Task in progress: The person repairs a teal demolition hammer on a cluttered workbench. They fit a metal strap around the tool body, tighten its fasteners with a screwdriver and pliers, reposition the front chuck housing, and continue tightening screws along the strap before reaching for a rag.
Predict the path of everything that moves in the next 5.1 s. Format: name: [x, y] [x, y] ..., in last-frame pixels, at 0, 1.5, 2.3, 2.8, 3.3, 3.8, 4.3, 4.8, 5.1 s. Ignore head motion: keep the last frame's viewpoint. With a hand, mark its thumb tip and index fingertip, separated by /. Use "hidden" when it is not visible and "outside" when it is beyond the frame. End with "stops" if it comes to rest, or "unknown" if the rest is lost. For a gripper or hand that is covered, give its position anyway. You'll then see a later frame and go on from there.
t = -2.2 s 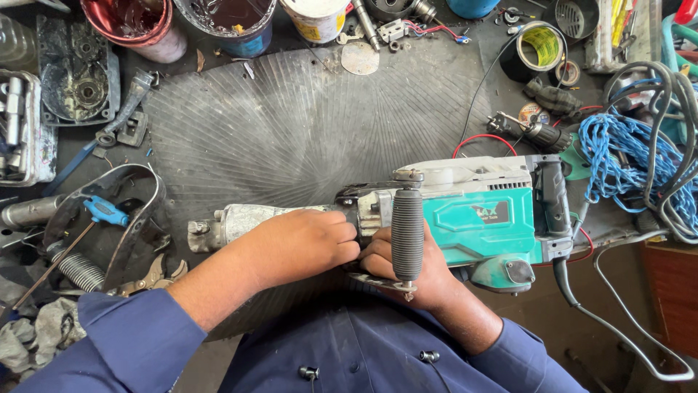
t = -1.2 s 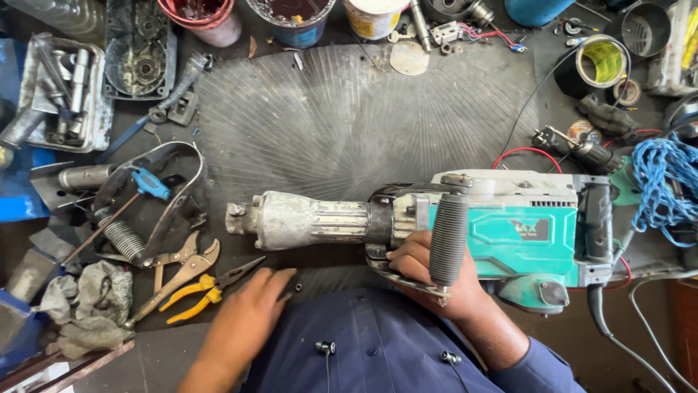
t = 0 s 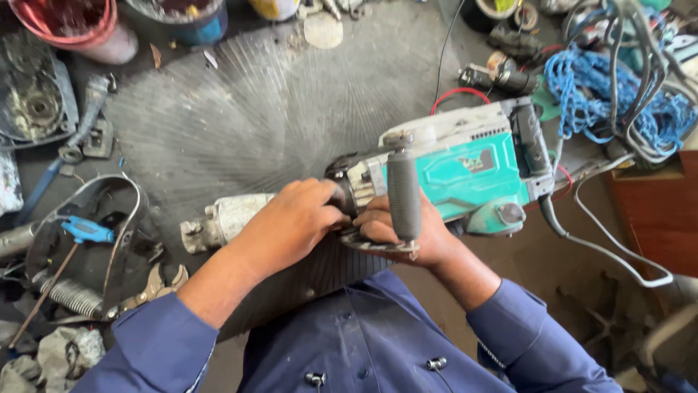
teal demolition hammer: [425, 188] [424, 180] [423, 181] [424, 182] [424, 183] [424, 183] [424, 183] [399, 183] [392, 181]
metal strap handle with ribbed grip: [402, 196] [401, 199] [402, 199] [402, 199] [402, 199] [402, 200] [404, 199] [397, 182] [396, 180]
left hand: [334, 228]/[339, 226] [333, 235]/[327, 231] [335, 232]/[327, 230] [337, 230]/[336, 227] [338, 235]/[335, 233] [338, 232]/[331, 229] [341, 230]/[333, 231] [280, 258]/[273, 227] [277, 322]/[256, 297]
right hand: [364, 239]/[369, 232] [368, 243]/[371, 239] [370, 242]/[375, 238] [370, 244]/[375, 240] [372, 243]/[376, 240] [370, 243]/[375, 239] [369, 247]/[387, 242] [351, 234]/[375, 233] [348, 228]/[361, 211]

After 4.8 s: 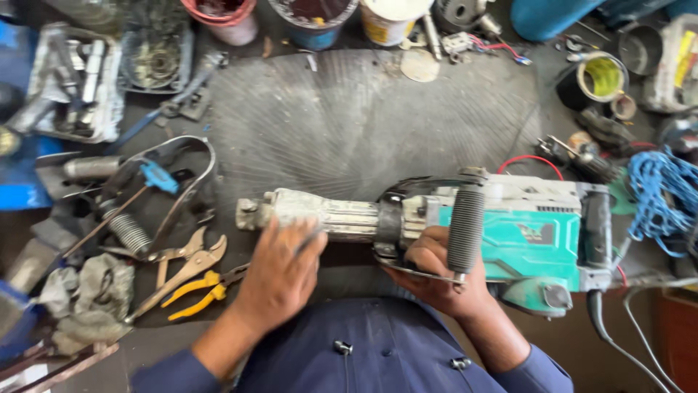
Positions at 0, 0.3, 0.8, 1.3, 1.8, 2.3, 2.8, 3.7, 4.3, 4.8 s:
teal demolition hammer: [458, 229] [454, 224] [473, 220] stops
metal strap handle with ribbed grip: [465, 229] [466, 227] [484, 219] [484, 219] [484, 219] [484, 219] [484, 219] [486, 219] [492, 223] [492, 223]
yellow-handled needle-nose pliers: [213, 287] [213, 287] [213, 287] [170, 276] [134, 209] [140, 187] [303, 268] [318, 231] [332, 237] [339, 235]
blue T-handle driver: [156, 180] [156, 180] [156, 180] [156, 180] [156, 180] [156, 180] [344, 316] [472, 301] [420, 369] [401, 359]
left hand: [318, 260]/[324, 231] [291, 319]/[281, 288] [202, 309]/[208, 260] [166, 331]/[183, 279] [132, 232]/[110, 219] [130, 224]/[122, 196] [271, 315]/[290, 275] [304, 248]/[288, 225] [321, 255]/[317, 227] [325, 252]/[317, 226]
right hand: [391, 261]/[418, 269] [391, 254]/[412, 243] [434, 279]/[443, 276] [356, 298]/[358, 294] [311, 321]/[314, 314] [334, 340]/[340, 327] [346, 330]/[341, 318] [472, 284]/[485, 253] [412, 346]/[421, 331] [394, 336]/[406, 323]

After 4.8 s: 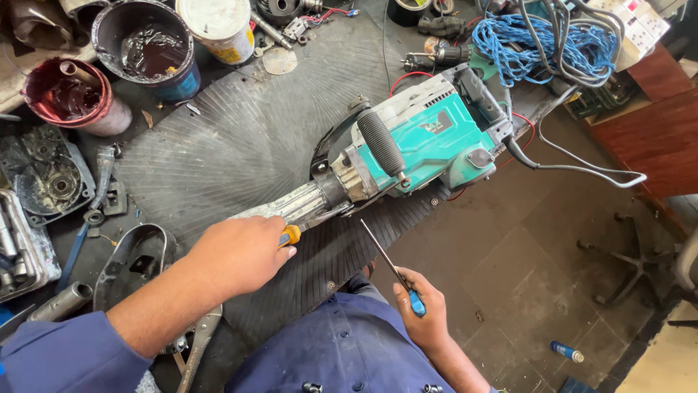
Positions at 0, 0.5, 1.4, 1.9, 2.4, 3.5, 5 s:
yellow-handled needle-nose pliers: [291, 234] [294, 234] [301, 239] [300, 240] [300, 237] [307, 234] [310, 233]
blue T-handle driver: [414, 300] [394, 301] [385, 289] [393, 278] [402, 285] [402, 296] [405, 291]
left hand: [289, 254]/[270, 240] [292, 254]/[278, 235] [291, 254]/[293, 233] [290, 257]/[293, 235] [281, 251]/[287, 233] [301, 253]/[295, 233] [290, 249]/[298, 232]
right hand: [395, 286]/[398, 270] [381, 285]/[388, 267] [376, 273]/[384, 254] [415, 255]/[393, 251] [392, 288]/[423, 249] [399, 301]/[409, 274] [420, 262]/[394, 275]

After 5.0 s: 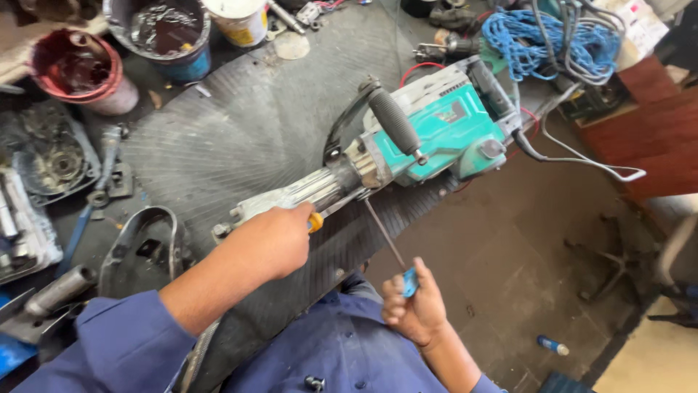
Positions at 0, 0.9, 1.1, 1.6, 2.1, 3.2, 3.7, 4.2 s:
yellow-handled needle-nose pliers: [315, 222] [313, 222] [311, 220] [315, 222] [313, 222] [322, 216] [308, 226] [304, 236]
blue T-handle driver: [409, 281] [416, 278] [404, 282] [415, 275] [402, 283] [403, 286] [401, 292] [404, 302]
left hand: [296, 237]/[303, 220] [299, 236]/[300, 219] [298, 236]/[300, 218] [297, 238]/[302, 219] [294, 236]/[303, 215] [304, 229]/[308, 212] [287, 242]/[297, 221] [282, 253]/[292, 226]
right hand: [423, 253]/[397, 265] [402, 268]/[430, 237] [379, 271]/[402, 249] [419, 252]/[420, 239] [381, 279]/[400, 255] [394, 267]/[395, 263] [382, 276]/[382, 263] [383, 297]/[379, 290]

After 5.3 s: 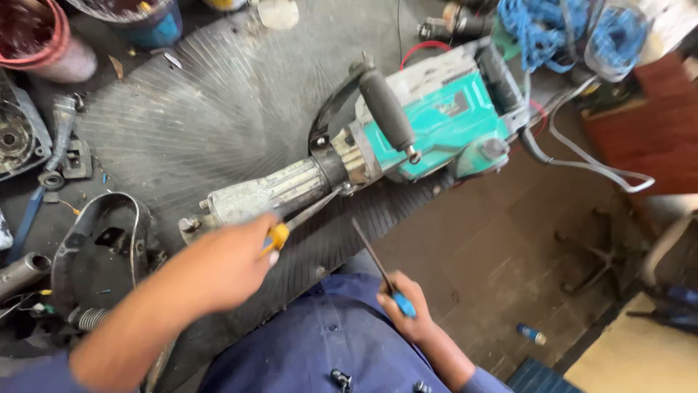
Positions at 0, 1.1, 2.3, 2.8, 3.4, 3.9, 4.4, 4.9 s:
teal demolition hammer: [393, 142] [393, 142] [378, 127] [370, 126] [370, 126] [365, 130] [363, 134] [364, 139]
metal strap handle with ribbed grip: [386, 111] [386, 111] [393, 206] [368, 226] [374, 229] [383, 178] [381, 183] [382, 193]
yellow-handled needle-nose pliers: [279, 235] [273, 251] [279, 176] [283, 207] [281, 229] [268, 205] [258, 202] [265, 202]
blue T-handle driver: [401, 302] [470, 216] [435, 165] [447, 207] [433, 197] [429, 95] [422, 104] [425, 120]
left hand: [275, 256]/[275, 228] [267, 274]/[262, 235] [258, 189]/[251, 172] [270, 225]/[258, 214] [266, 245]/[262, 245] [253, 228]/[244, 221] [242, 227]/[229, 219] [255, 223]/[232, 214]
right hand: [378, 299]/[382, 287] [440, 218]/[424, 198] [399, 167]/[389, 149] [421, 215]/[406, 201] [416, 235]/[397, 204] [387, 121]/[417, 114] [379, 131]/[413, 124] [384, 149]/[416, 139]

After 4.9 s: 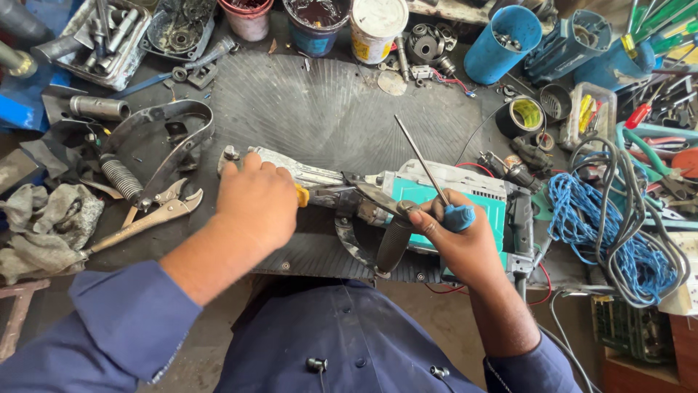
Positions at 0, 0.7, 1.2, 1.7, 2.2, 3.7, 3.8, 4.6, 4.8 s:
metal strap handle with ribbed grip: [392, 237] [360, 257] stops
yellow-handled needle-nose pliers: [302, 195] [295, 217] [296, 215] [296, 215] [294, 214] [300, 214] stops
blue T-handle driver: [457, 216] [455, 242] [412, 168] [410, 169] [388, 151] [418, 145] [423, 156] [415, 152] [408, 134]
left hand: [284, 204]/[274, 187] [278, 215]/[274, 211] [282, 214]/[277, 210] [281, 214]/[277, 209] [276, 213]/[275, 209] [281, 210]/[279, 207] [283, 209]/[279, 206] [282, 206]/[278, 201] [282, 204]/[279, 200]
right hand: [414, 217]/[442, 226] [427, 247]/[441, 226] [395, 193]/[410, 168] [395, 194]/[411, 170] [392, 173]/[364, 173] [461, 180]/[373, 118] [448, 149]/[396, 121] [392, 128]/[434, 139] [432, 134]/[378, 86]

